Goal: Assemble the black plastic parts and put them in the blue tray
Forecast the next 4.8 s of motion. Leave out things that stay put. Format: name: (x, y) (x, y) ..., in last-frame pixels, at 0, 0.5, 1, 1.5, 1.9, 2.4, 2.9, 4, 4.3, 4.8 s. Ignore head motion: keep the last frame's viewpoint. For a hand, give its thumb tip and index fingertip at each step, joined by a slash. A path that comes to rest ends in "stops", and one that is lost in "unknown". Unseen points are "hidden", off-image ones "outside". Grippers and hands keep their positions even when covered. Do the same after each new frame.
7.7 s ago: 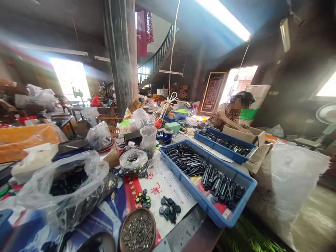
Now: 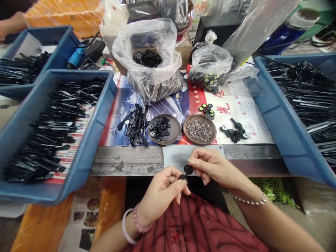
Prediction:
black plastic compass legs: (183, 179) (182, 177) (182, 181) (182, 181) (175, 175) (171, 171) (175, 166) (177, 180) (185, 183) (184, 186)
black round head piece with stem: (188, 169) (183, 173) (181, 175) (183, 175) (177, 166) (173, 164) (177, 160) (185, 170) (191, 176) (185, 183)
small metal screw: hidden hidden hidden hidden hidden hidden (204, 130) (185, 174) (191, 179) hidden
left hand: (187, 178)/(182, 182) (188, 178)/(183, 182) (187, 179)/(182, 168) (189, 179)/(183, 165) (180, 172)/(177, 167) (176, 168)/(172, 165) (181, 163)/(176, 161) (183, 178)/(186, 171) (197, 181)/(193, 179) (186, 184)/(183, 188)
right hand: (186, 160)/(194, 167) (181, 170)/(192, 174) (184, 161)/(183, 170) (183, 161)/(180, 171) (203, 137)/(201, 134) (201, 126)/(201, 130) (203, 132)/(202, 133) (186, 172)/(186, 157) (194, 165)/(191, 171) (185, 176)/(186, 183)

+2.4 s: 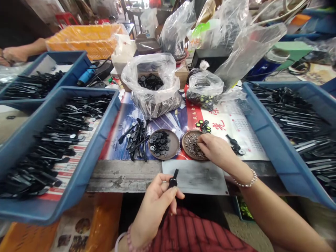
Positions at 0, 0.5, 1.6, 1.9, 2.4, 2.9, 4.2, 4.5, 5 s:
black plastic compass legs: (172, 188) (176, 183) (177, 198) (185, 201) (184, 205) (178, 202) (172, 197) (172, 187) (173, 189)
black round head piece with stem: (173, 181) (177, 176) (185, 187) (191, 194) (185, 202) (184, 194) (174, 190) (174, 180) (174, 181)
black cap with green dot: hidden hidden hidden hidden hidden hidden (208, 122) (189, 176) (182, 184)
small metal screw: hidden (203, 147) (185, 191) (192, 198) hidden hidden hidden hidden hidden
left hand: (176, 184)/(173, 181) (182, 179)/(177, 177) (183, 195)/(186, 188) (198, 199)/(194, 197) (187, 202)/(184, 207) (185, 198)/(184, 189) (177, 192)/(174, 193) (177, 183)/(177, 181) (176, 186)/(176, 184)
right hand: (200, 142)/(200, 146) (202, 149)/(202, 149) (187, 189)/(187, 173) (194, 183)/(191, 188) (185, 194)/(186, 201) (185, 183)/(189, 192) (209, 124)/(209, 124) (191, 176)/(185, 175) (186, 186)/(178, 180)

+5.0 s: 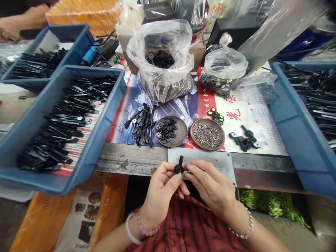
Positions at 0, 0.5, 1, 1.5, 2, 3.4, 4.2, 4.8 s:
black plastic compass legs: (177, 175) (177, 173) (181, 173) (180, 176) (181, 176) (184, 178) (176, 173) (179, 180)
black round head piece with stem: (179, 167) (179, 165) (182, 164) (182, 168) (184, 169) (188, 171) (179, 166) (184, 173)
black cap with green dot: (187, 172) (189, 168) (186, 169) (183, 171) (185, 173) (188, 175) (180, 170) (184, 177)
left hand: (181, 173)/(181, 171) (182, 169)/(183, 169) (180, 171)/(183, 169) (179, 176)/(184, 170) (179, 180)/(185, 172) (182, 178)/(184, 178) (174, 175)/(178, 174) (176, 184)/(182, 184)
right hand: (191, 174)/(183, 167) (191, 172)/(184, 161) (186, 171)/(184, 165) (183, 172)/(183, 169) (183, 177)/(184, 182) (194, 155)/(206, 145) (180, 162)/(183, 186) (178, 180)/(180, 187)

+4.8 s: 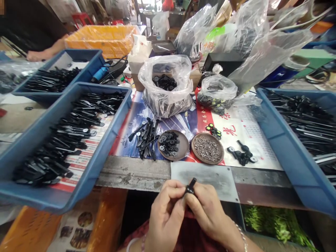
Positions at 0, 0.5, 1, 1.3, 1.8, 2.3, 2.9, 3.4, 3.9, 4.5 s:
black plastic compass legs: (186, 195) (188, 199) (186, 200) (175, 196) (176, 197) (172, 194) (172, 202) (172, 214) (169, 198) (172, 196)
black round head piece with stem: (191, 187) (192, 191) (188, 189) (171, 170) (175, 170) (164, 169) (168, 175) (166, 182) (167, 176) (176, 186)
black cap with green dot: (191, 191) (193, 196) (189, 193) (172, 176) (176, 176) (166, 174) (168, 182) (168, 189) (169, 181) (176, 190)
left hand: (183, 198)/(189, 198) (185, 202)/(191, 200) (179, 195)/(184, 193) (170, 181)/(171, 175) (178, 190)/(180, 185) (173, 186)/(173, 179) (175, 197)/(179, 190) (172, 215)/(182, 201) (173, 196)/(177, 195) (170, 199)/(181, 193)
right hand: (186, 194)/(186, 202) (188, 207)/(189, 201) (188, 197)/(192, 215) (171, 209)/(179, 217) (170, 209)/(179, 217) (170, 206)/(177, 213) (169, 214)/(187, 224) (178, 229)/(195, 232) (170, 206)/(180, 220) (170, 191)/(176, 197)

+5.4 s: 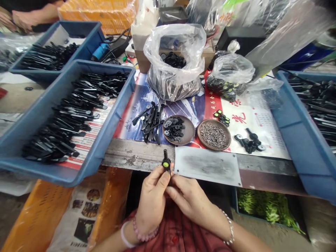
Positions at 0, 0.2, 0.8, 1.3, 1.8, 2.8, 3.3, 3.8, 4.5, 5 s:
black plastic compass legs: (168, 175) (170, 177) (172, 187) (171, 182) (169, 183) (160, 202) (160, 186) (154, 208) (157, 192) (163, 193)
black round head piece with stem: (166, 158) (166, 159) (166, 167) (168, 161) (164, 165) (156, 174) (155, 165) (153, 179) (155, 177) (167, 188)
black cap with green dot: (166, 165) (167, 165) (167, 174) (169, 166) (164, 171) (158, 182) (157, 172) (154, 185) (156, 184) (167, 191)
left hand: (169, 171)/(173, 164) (174, 176)/(177, 174) (172, 185)/(172, 191) (173, 177)/(176, 181) (167, 181)/(172, 180) (155, 209)/(171, 189) (164, 186)/(170, 180) (139, 218)/(166, 192) (161, 191)/(163, 195) (160, 196)/(164, 189)
right hand: (168, 186)/(170, 191) (170, 190)/(172, 196) (175, 201)/(189, 206) (168, 190)/(175, 201) (176, 192)/(190, 201) (166, 211)/(171, 222) (160, 197)/(173, 207) (165, 212)/(173, 223) (161, 193)/(163, 189) (170, 184)/(167, 186)

